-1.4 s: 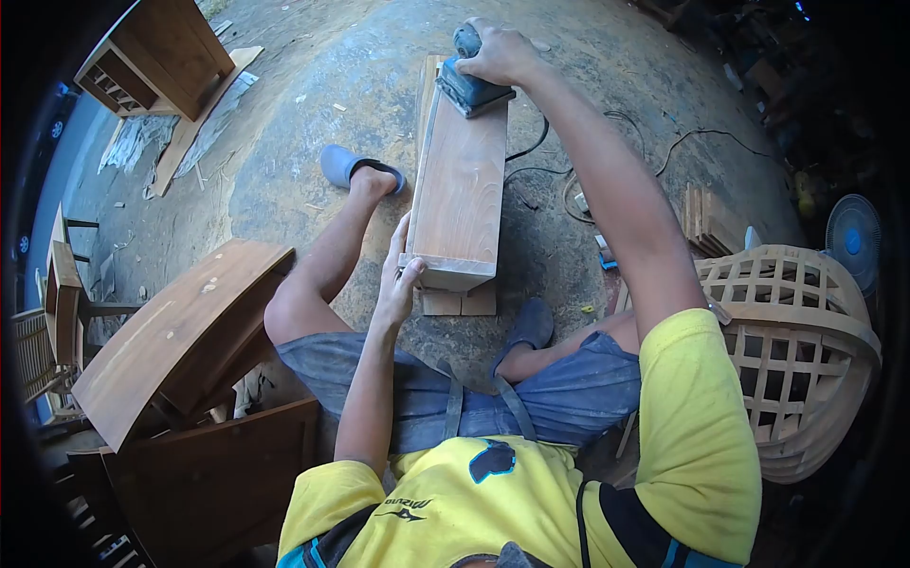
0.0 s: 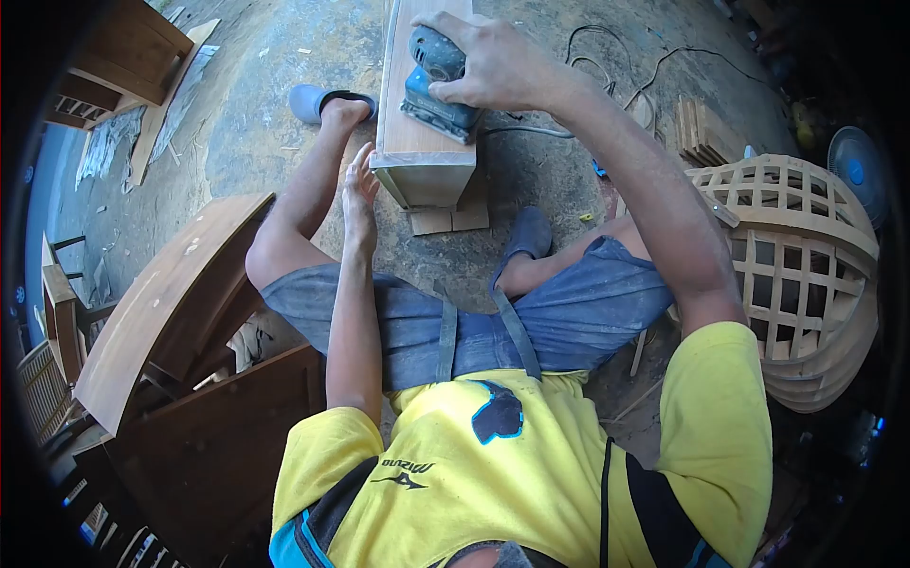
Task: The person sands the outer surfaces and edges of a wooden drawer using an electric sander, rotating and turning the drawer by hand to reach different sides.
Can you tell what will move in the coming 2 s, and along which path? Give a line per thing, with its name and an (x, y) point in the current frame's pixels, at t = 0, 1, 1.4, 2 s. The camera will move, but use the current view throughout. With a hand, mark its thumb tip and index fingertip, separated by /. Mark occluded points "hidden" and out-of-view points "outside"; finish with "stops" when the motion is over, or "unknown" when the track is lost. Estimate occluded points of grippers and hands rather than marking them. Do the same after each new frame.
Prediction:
wooden drawer: (427, 102) (446, 85) (452, 92) (491, 2)
blue electric palm sander: (439, 85) (622, 121) (645, 119) (641, 120)
left hand: (347, 163)/(365, 144) (473, 18)/outside (459, 16)/outside outside
right hand: (442, 87)/(429, 21) (619, 130)/(651, 83) (639, 128)/(670, 84) (636, 128)/(669, 83)

